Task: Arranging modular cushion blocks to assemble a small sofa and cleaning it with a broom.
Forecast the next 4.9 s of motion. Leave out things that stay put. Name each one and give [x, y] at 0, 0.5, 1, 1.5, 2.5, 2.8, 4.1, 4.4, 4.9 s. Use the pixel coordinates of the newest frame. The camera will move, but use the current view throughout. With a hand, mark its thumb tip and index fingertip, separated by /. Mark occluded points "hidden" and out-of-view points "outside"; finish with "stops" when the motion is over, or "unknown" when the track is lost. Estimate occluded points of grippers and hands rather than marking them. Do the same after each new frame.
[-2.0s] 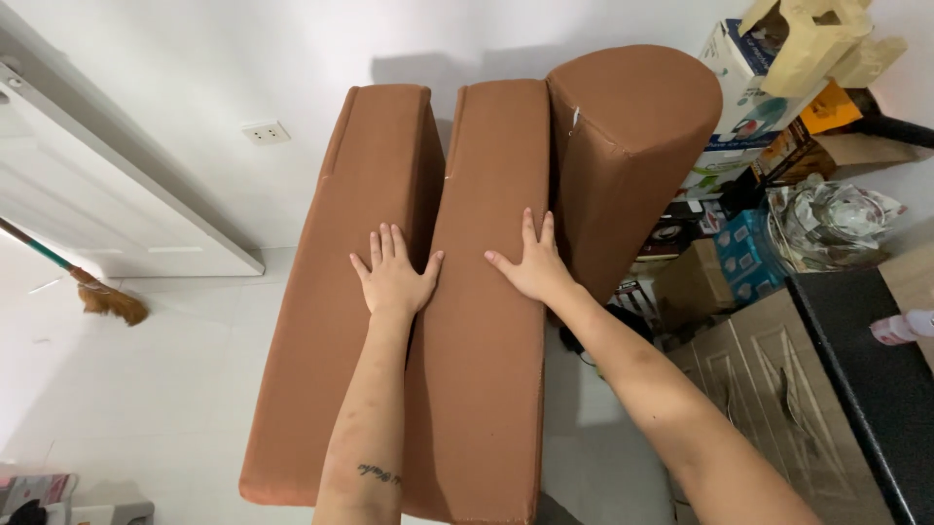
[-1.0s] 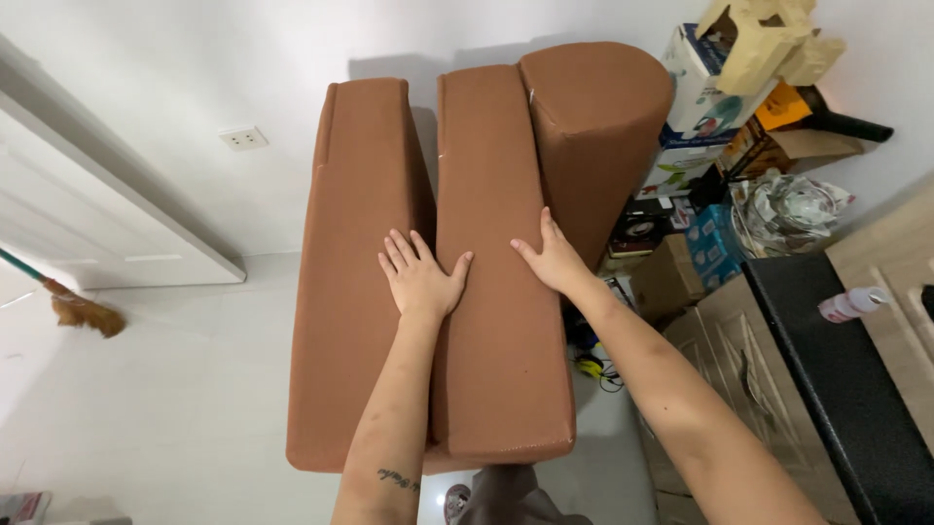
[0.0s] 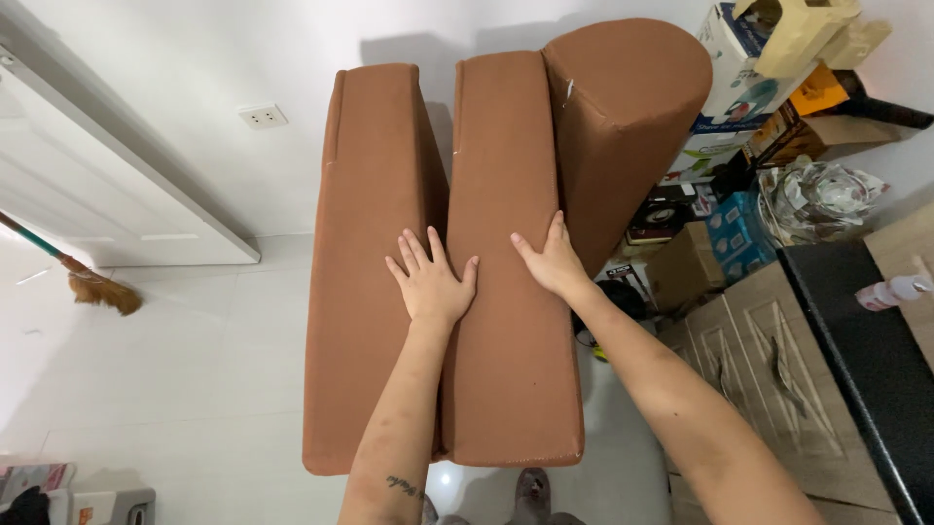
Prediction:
brown folding foam sofa: [489, 233] [478, 229] [468, 227] [444, 230] [421, 244] [412, 249] [318, 309] stops
left hand: [474, 260]/[426, 228] [456, 261]/[416, 230] [442, 269]/[405, 238] [406, 280]/[365, 251] [322, 329]/[299, 310] [312, 340]/[290, 324] [326, 411]/[307, 387] [323, 415]/[307, 391] [297, 440]/[282, 415]
right hand: [514, 238]/[564, 212] [490, 234]/[532, 197] [469, 235]/[510, 199] [426, 244]/[460, 202] [360, 296]/[376, 253] [332, 332]/[339, 278] [340, 407]/[344, 363] [339, 411]/[344, 368] [320, 429]/[327, 386]

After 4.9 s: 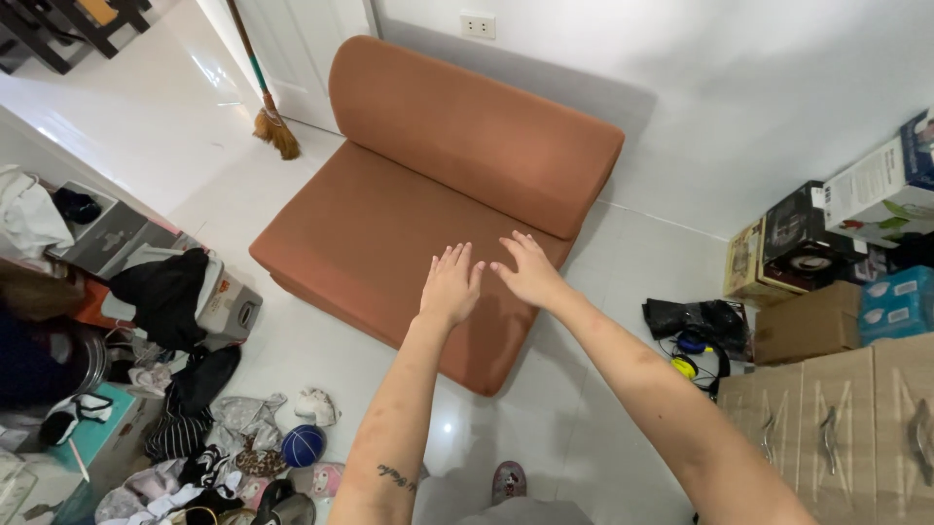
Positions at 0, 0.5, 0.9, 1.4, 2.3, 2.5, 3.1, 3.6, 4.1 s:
left hand: [480, 265]/[465, 244] [427, 253]/[416, 233] [357, 228]/[347, 210] [316, 209]/[306, 193] [271, 115]/[267, 106] [250, 101]/[248, 94] [209, 78]/[209, 68] [221, 79]/[219, 63] [233, 67]/[233, 54]
right hand: [494, 267]/[504, 238] [441, 258]/[454, 232] [380, 236]/[392, 214] [349, 210]/[363, 191] [297, 119]/[313, 103] [277, 106]/[293, 92] [240, 92]/[255, 80] [243, 79]/[257, 63] [253, 67]/[267, 51]

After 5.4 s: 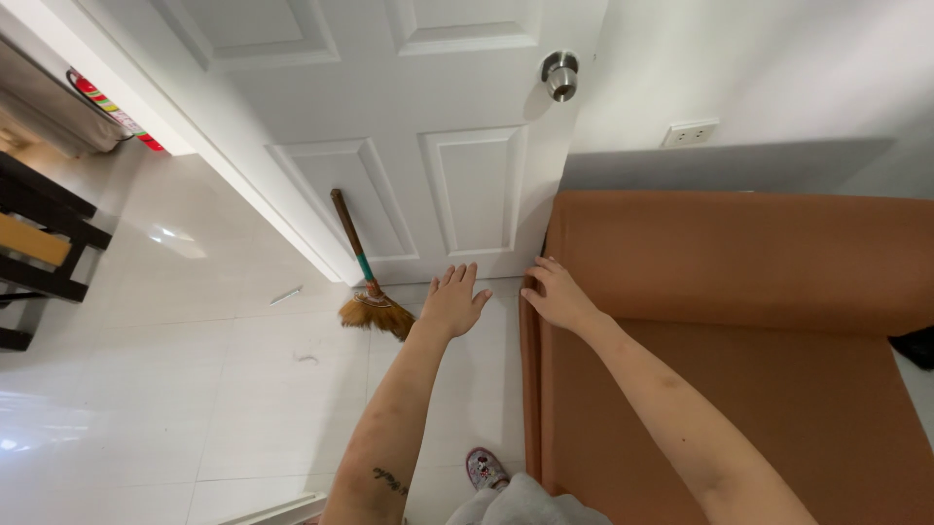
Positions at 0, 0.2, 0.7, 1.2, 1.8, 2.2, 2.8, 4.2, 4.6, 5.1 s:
grass broom with wooden handle: [365, 268] [365, 268] [365, 268] [365, 268] [365, 268] [365, 268] [365, 268] [365, 268] [347, 299] [358, 300]
left hand: [488, 292]/[470, 263] [497, 286]/[481, 259] [537, 287]/[520, 256] [550, 282]/[531, 249] [490, 253]/[476, 223] [441, 232]/[432, 203] [380, 219]/[369, 202] [300, 237]/[294, 220] [294, 235]/[292, 214] [298, 246]/[307, 229]
right hand: [525, 293]/[527, 273] [534, 290]/[536, 269] [572, 291]/[574, 269] [593, 298]/[601, 268] [533, 277]/[539, 249] [493, 261]/[501, 238] [448, 246]/[456, 228] [370, 247]/[375, 233] [364, 256]/[371, 240] [369, 264]/[381, 248]

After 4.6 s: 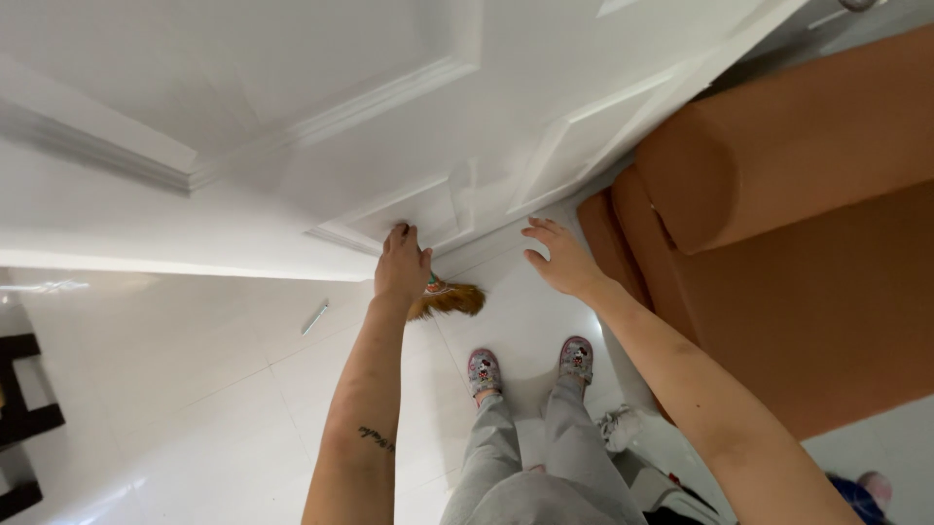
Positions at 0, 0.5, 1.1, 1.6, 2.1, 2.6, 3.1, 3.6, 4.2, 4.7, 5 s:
grass broom with wooden handle: [435, 289] [447, 287] [526, 279] [662, 350] [758, 396] [842, 435] outside outside outside outside outside
left hand: [428, 250]/[412, 225] [437, 262]/[440, 239] [569, 228]/[556, 216] [694, 211]/[675, 216] outside/[880, 256] outside outside outside outside outside outside
right hand: [528, 255]/[524, 233] [549, 265]/[549, 243] [615, 290]/[629, 259] [692, 350]/[706, 328] [772, 407]/[770, 390] [874, 467]/[861, 440] outside outside outside outside outside

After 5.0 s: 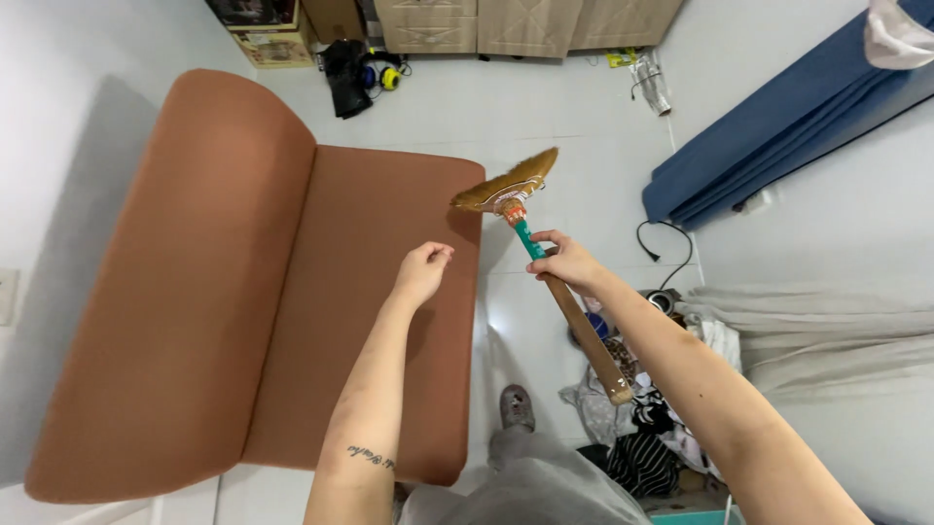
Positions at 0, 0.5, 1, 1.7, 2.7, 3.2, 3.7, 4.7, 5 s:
grass broom with wooden handle: [530, 244] [570, 219] [541, 209] [434, 169] [359, 35] [355, 45] [329, 115] [301, 337] [283, 328]
left hand: [446, 252]/[449, 252] [502, 225]/[501, 227] [494, 219]/[491, 221] [449, 168]/[435, 170] [373, 77]/[367, 86] [368, 151]/[363, 156] [362, 234]/[352, 225] [336, 359]/[328, 355] [324, 342]/[316, 354]
right hand: [531, 268]/[530, 241] [571, 242]/[567, 220] [547, 232]/[541, 209] [451, 190]/[440, 149] [404, 69]/[397, 55] [399, 74]/[385, 67] [385, 139]/[361, 123] [374, 305]/[332, 302] [369, 291]/[358, 280]

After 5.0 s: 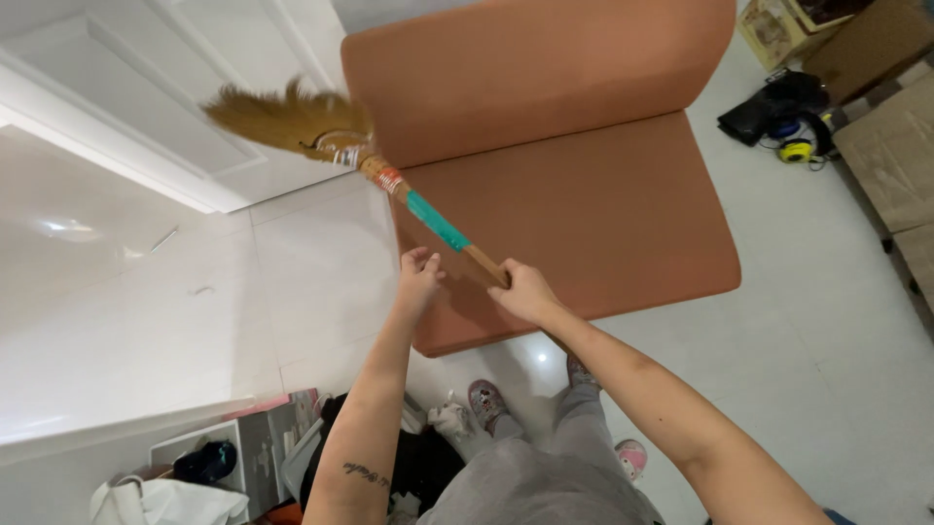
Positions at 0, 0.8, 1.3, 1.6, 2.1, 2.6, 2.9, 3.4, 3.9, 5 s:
grass broom with wooden handle: [435, 220] [634, 170] [515, 207] [443, 249] [451, 190] [630, 133] [667, 143] [546, 142] [397, 202] [630, 180]
left hand: [435, 255]/[425, 250] [484, 247]/[477, 237] [460, 241]/[457, 235] [420, 246]/[424, 250] [401, 239]/[415, 248] [431, 221]/[443, 230] [440, 212]/[452, 221] [416, 211]/[428, 217] [343, 248]/[359, 252] [426, 235]/[439, 242]
right hand: [490, 291]/[500, 275] [619, 230]/[631, 214] [530, 268]/[546, 239] [484, 296]/[486, 262] [493, 259]/[499, 219] [612, 203]/[636, 188] [639, 197]/[650, 188] [549, 207]/[569, 181] [438, 256]/[441, 222] [605, 239]/[630, 221]

